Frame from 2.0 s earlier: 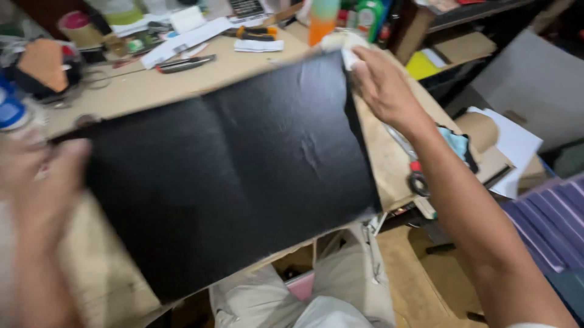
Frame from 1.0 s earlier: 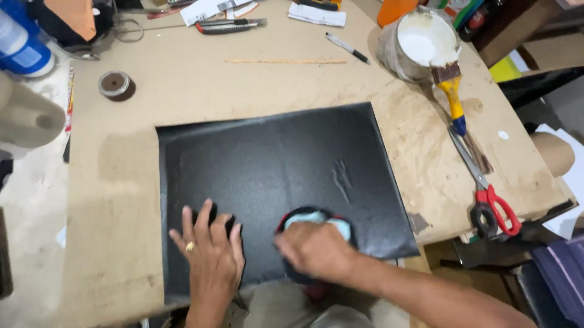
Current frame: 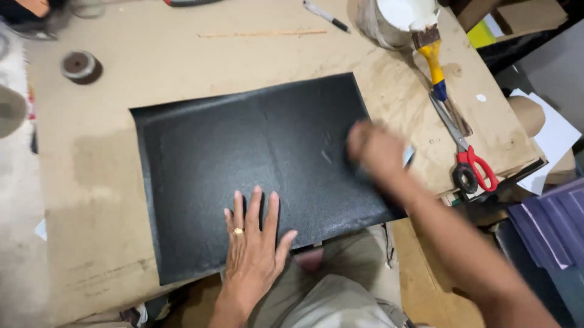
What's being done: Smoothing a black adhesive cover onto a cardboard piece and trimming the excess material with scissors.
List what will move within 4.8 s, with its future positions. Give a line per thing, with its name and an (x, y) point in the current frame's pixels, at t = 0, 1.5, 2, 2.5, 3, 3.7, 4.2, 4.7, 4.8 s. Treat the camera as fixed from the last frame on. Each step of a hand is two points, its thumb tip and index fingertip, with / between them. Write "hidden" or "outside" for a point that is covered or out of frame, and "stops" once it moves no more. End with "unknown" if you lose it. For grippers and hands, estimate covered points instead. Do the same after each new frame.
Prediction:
light blue and black cloth pad: (383, 157) (288, 106) (219, 171) (170, 217) (169, 197) (291, 217) (219, 110) (297, 216) (348, 201)
left hand: (298, 241)/(278, 201) (260, 255)/(253, 246) (178, 285)/(149, 280) (171, 285)/(148, 284) (175, 283)/(159, 286) (169, 299)/(160, 288) (153, 269)/(111, 268) (147, 201)/(149, 207) (148, 201)/(151, 211)
right hand: (348, 153)/(351, 158) (271, 99)/(278, 111) (203, 186)/(211, 186) (144, 223)/(165, 223) (157, 207)/(162, 210) (269, 209)/(276, 210) (207, 99)/(220, 110) (268, 225)/(280, 226) (320, 212)/(323, 208)

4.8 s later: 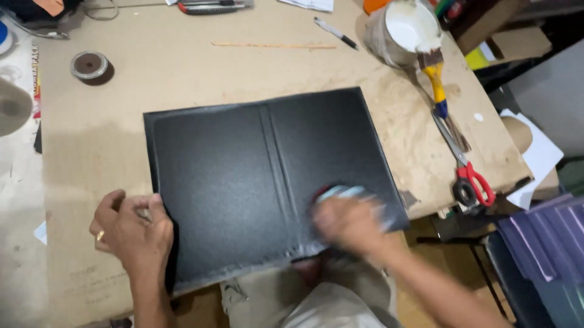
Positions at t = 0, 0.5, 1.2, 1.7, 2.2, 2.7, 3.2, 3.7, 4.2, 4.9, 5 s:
black covered cardboard: (276, 182) (282, 160) (273, 161) stops
light blue and black cloth pad: (351, 208) (367, 217) (360, 203) (345, 71) (316, 107) (191, 190) (157, 120) (169, 247) (197, 238) (158, 126) (189, 193)
left hand: (155, 201)/(156, 212) (161, 183)/(150, 189) (307, 207)/(270, 168) (314, 212)/(272, 180) (224, 236)/(192, 206) (189, 260)/(155, 236) (173, 262)/(138, 233) (182, 289)/(122, 234) (173, 264)/(111, 229) (184, 260)/(110, 230) (181, 262)/(109, 229)
right hand: (324, 218)/(327, 214) (333, 189)/(332, 187) (337, 192)/(341, 197) (327, 62)/(334, 77) (302, 105)/(307, 116) (173, 198)/(185, 200) (148, 118)/(164, 123) (142, 263)/(172, 256) (175, 237)/(200, 240) (141, 134)/(156, 139) (173, 201)/(189, 203)

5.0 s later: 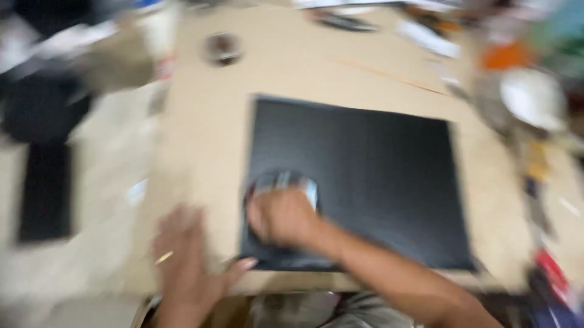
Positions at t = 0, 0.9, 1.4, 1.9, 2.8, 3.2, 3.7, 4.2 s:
light blue and black cloth pad: (283, 200) outside outside stops
flat wooden smoothing tool: (557, 224) (557, 224) outside (445, 214) (445, 190) (456, 130) (394, 139) (363, 118)
right hand: (259, 200)/(271, 206) outside/(581, 223) outside (460, 223)/(444, 208) (456, 199)/(434, 190) (460, 144)/(449, 132) (405, 153)/(390, 146) (376, 132)/(356, 119)

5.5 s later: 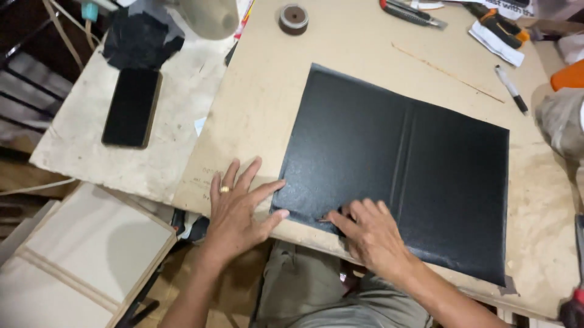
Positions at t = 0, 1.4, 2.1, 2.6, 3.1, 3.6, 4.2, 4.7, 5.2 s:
flat wooden smoothing tool: (330, 220) (297, 192) (298, 192) (331, 133) (323, 75) (279, 204) (310, 202) (304, 196) (302, 198)
left hand: (288, 216)/(285, 185) (277, 215)/(267, 172) (277, 216)/(270, 170) (278, 214)/(282, 177) (285, 211)/(281, 177) (288, 214)/(266, 157) (282, 217)/(276, 166) (283, 217)/(273, 167) (284, 218)/(270, 165)
right hand: (346, 214)/(334, 207) (313, 190)/(294, 187) (313, 187)/(298, 177) (338, 146)/(330, 137) (335, 89)/(322, 79) (297, 208)/(281, 199) (325, 216)/(312, 199) (323, 206)/(306, 201) (318, 204)/(302, 203)

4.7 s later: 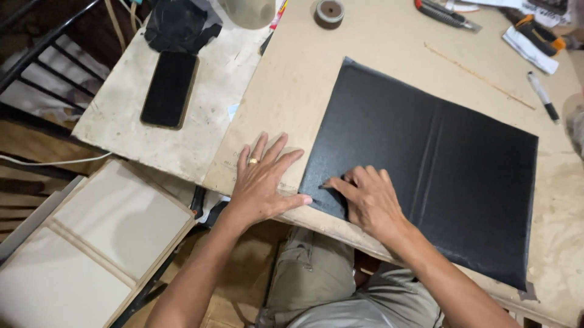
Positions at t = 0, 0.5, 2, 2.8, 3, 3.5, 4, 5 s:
flat wooden smoothing tool: (329, 186) (326, 188) (352, 188) (403, 145) (380, 158) (385, 119) (381, 77) (340, 238)
left hand: (309, 205)/(300, 156) (310, 206)/(297, 154) (313, 205)/(313, 168) (321, 203)/(314, 166) (321, 203)/(313, 166) (320, 203)/(313, 163) (320, 201)/(310, 166) (309, 230)/(304, 148)
right hand: (347, 197)/(330, 192) (342, 195)/(326, 193) (376, 190)/(355, 176) (407, 168)/(392, 155) (386, 167)/(377, 157) (391, 132)/(379, 123) (385, 97)/(370, 82) (369, 253)/(342, 233)

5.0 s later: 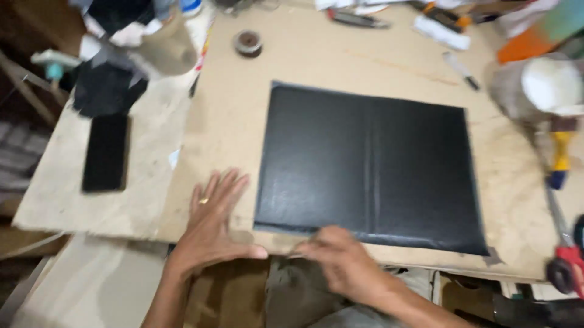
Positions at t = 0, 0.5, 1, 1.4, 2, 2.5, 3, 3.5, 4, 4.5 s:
flat wooden smoothing tool: (299, 253) (371, 117) (350, 222) (301, 214) (445, 221) (426, 210) (398, 202) (468, 95) (428, 106) (456, 112)
left hand: (268, 254)/(247, 176) (328, 229)/(307, 171) (289, 237)/(276, 178) (279, 234)/(274, 182) (336, 204)/(329, 182) (385, 236)/(365, 186) (385, 235)/(362, 181) (384, 233)/(371, 188) (384, 239)/(364, 182) (385, 236)/(363, 183)
right hand: (331, 260)/(299, 248) (382, 132)/(367, 120) (364, 230)/(345, 223) (322, 219)/(302, 210) (449, 242)/(440, 221) (444, 222)/(436, 206) (434, 202)/(406, 207) (474, 108)/(468, 92) (433, 121)/(421, 108) (455, 119)/(445, 127)

